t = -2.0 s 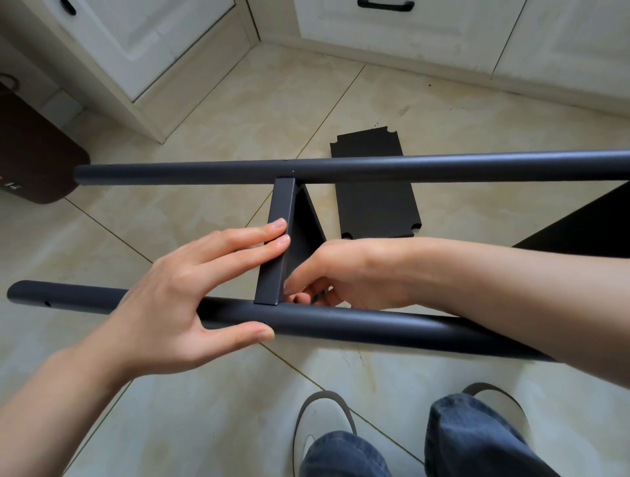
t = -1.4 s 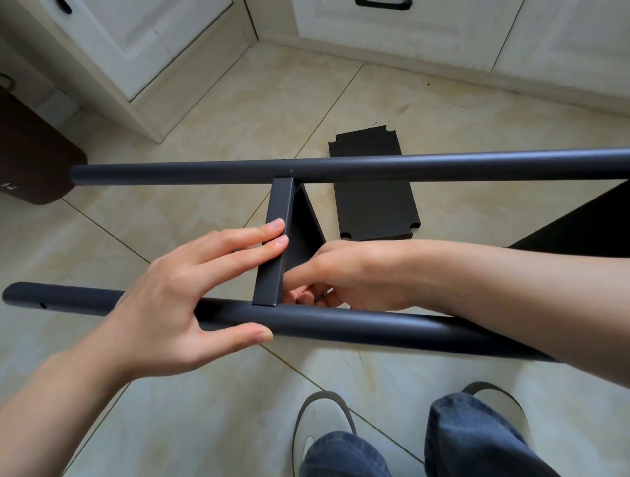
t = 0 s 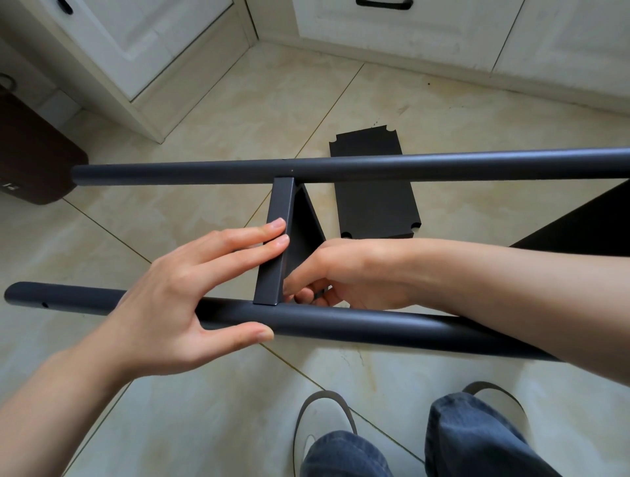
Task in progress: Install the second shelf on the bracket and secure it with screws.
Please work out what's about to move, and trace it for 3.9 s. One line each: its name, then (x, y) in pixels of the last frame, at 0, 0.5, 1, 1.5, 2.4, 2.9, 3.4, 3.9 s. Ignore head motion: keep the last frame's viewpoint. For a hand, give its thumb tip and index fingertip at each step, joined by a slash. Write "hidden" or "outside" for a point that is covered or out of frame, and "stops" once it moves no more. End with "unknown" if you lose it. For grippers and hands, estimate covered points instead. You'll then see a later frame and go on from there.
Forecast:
black metal shelf rack: (318, 241) (319, 240) (318, 241) (315, 244) (309, 240) (309, 239) (310, 240) (309, 260)
right hand: (277, 292)/(290, 300) (278, 294)/(295, 301) (276, 293)/(286, 305) (280, 296)/(284, 307) (281, 293)/(286, 307) (281, 293)/(283, 308) (282, 292)/(284, 306) (313, 286)/(307, 292)

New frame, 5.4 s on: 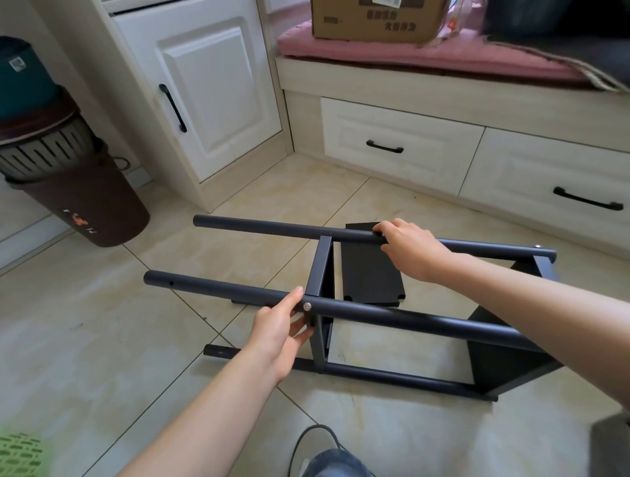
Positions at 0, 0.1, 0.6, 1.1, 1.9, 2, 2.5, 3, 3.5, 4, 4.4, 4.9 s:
black metal shelf rack: (345, 300) (344, 301) (361, 274) (504, 224) (618, 255) (611, 264) (604, 284) (624, 291) (618, 286) (608, 275) (599, 276) (594, 274)
left hand: (303, 291)/(298, 298) (303, 293)/(299, 298) (321, 255)/(318, 254) (469, 197)/(463, 184) (550, 253)/(572, 223) (535, 270)/(554, 243) (513, 278)/(494, 280) (533, 335)/(493, 343) (563, 372)/(614, 297) (551, 345)/(605, 289) (524, 331)/(606, 289) (578, 373)/(610, 295)
right hand: (384, 241)/(377, 227) (388, 241)/(377, 228) (431, 214)/(422, 203) (622, 258)/(612, 210) outside outside outside outside outside outside outside outside

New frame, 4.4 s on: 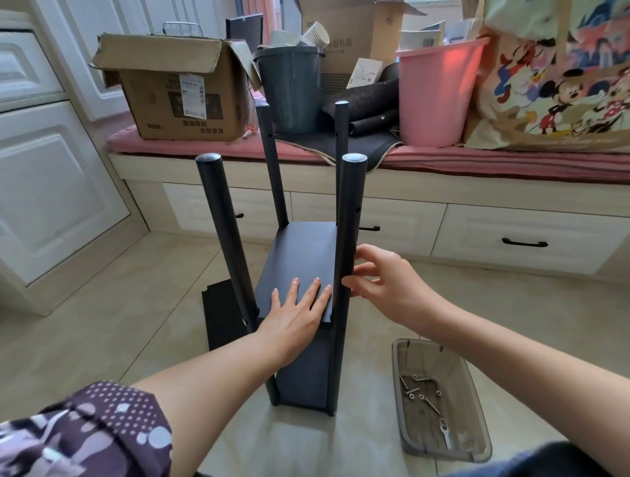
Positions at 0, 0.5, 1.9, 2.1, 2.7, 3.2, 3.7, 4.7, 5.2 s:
black metal shelf rack: (300, 275) (299, 275) (307, 269) (308, 270) (313, 270) (313, 270) (311, 269) stops
translucent plastic hardware bin: (440, 399) (440, 399) (440, 399) (440, 399) (440, 399) (431, 395) (399, 389) stops
silver screw: hidden hidden hidden hidden hidden hidden hidden (370, 317) (354, 323)
left hand: (297, 322)/(325, 281) (328, 336)/(328, 284) (348, 322)/(332, 281) (351, 321)/(334, 281) (352, 321)/(334, 279) (352, 323)/(335, 281) (351, 323)/(334, 283) (310, 320)/(333, 277) (298, 319)/(333, 277)
right hand: (343, 278)/(336, 263) (342, 277)/(336, 261) (416, 366)/(413, 360) (420, 383)/(418, 380) (418, 442)/(416, 437) (410, 427)/(404, 425) (382, 411)/(377, 408) (368, 322)/(368, 326) (353, 327)/(356, 336)

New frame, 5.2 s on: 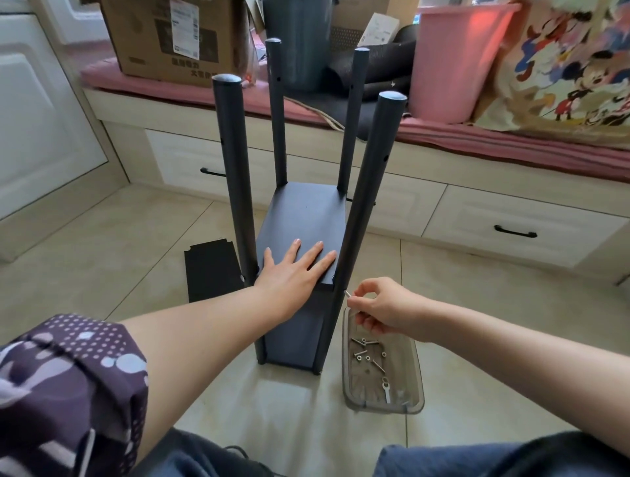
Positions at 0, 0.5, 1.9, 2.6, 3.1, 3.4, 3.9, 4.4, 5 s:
right hand: (347, 298)/(349, 307) (345, 297)/(346, 307) (346, 296)/(344, 266) (344, 294)/(335, 259) (339, 297)/(332, 263) (338, 297)/(329, 261) (338, 298)/(330, 263) (337, 298)/(330, 260) (334, 297)/(328, 257)

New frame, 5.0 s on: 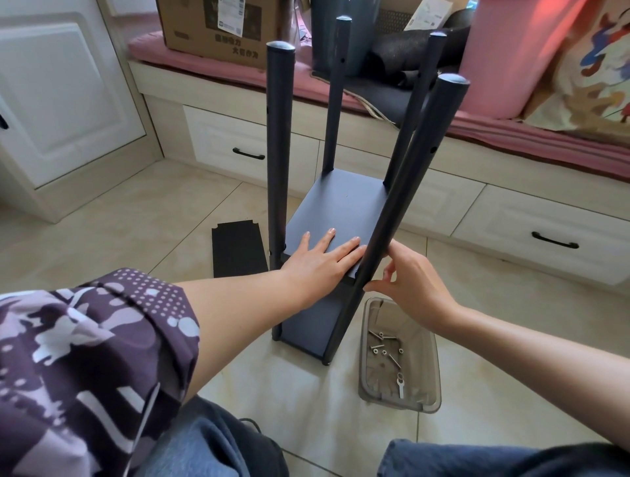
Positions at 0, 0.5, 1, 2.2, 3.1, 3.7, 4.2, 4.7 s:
black metal shelf rack: (337, 223) (335, 221) (336, 221) (348, 217) (355, 221) (347, 222) (311, 222) (250, 221)
left hand: (318, 270)/(364, 240) (371, 292)/(367, 241) (370, 284)/(367, 239) (380, 273)/(367, 240) (385, 273)/(370, 239) (390, 275)/(378, 238) (353, 274)/(343, 241) (280, 258)/(271, 236)
right hand: (364, 287)/(362, 246) (367, 285)/(362, 256) (385, 271)/(371, 263) (380, 356)/(385, 353) (386, 343)/(388, 340) (374, 282)/(366, 291) (344, 280)/(339, 292) (299, 279)/(292, 291)

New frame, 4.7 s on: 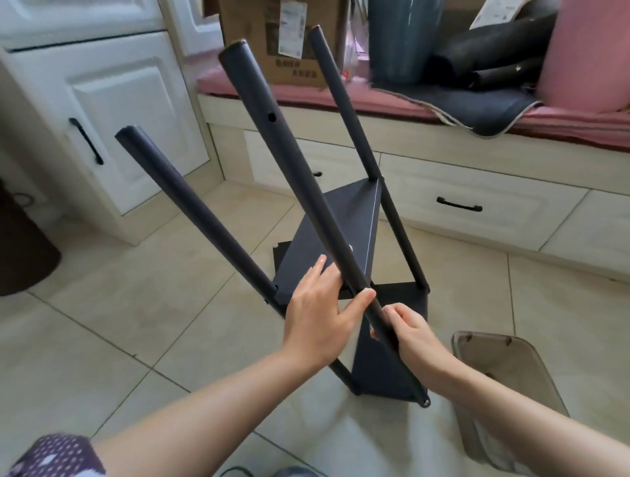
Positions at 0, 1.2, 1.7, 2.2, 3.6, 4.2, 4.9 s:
black metal shelf rack: (330, 246) (243, 303) (238, 321) (236, 320) (247, 317) stops
left hand: (371, 289)/(356, 263) (220, 346)/(213, 322) (222, 372)/(219, 355) (225, 383)/(210, 363) (239, 383)/(238, 325) (239, 383)/(240, 330) (238, 384)/(239, 331)
right hand: (382, 308)/(374, 322) (274, 327)/(276, 342) (265, 349)/(269, 361) (268, 351)/(272, 365) (262, 357)/(266, 363) (252, 355)/(252, 357) (239, 360)/(239, 365)

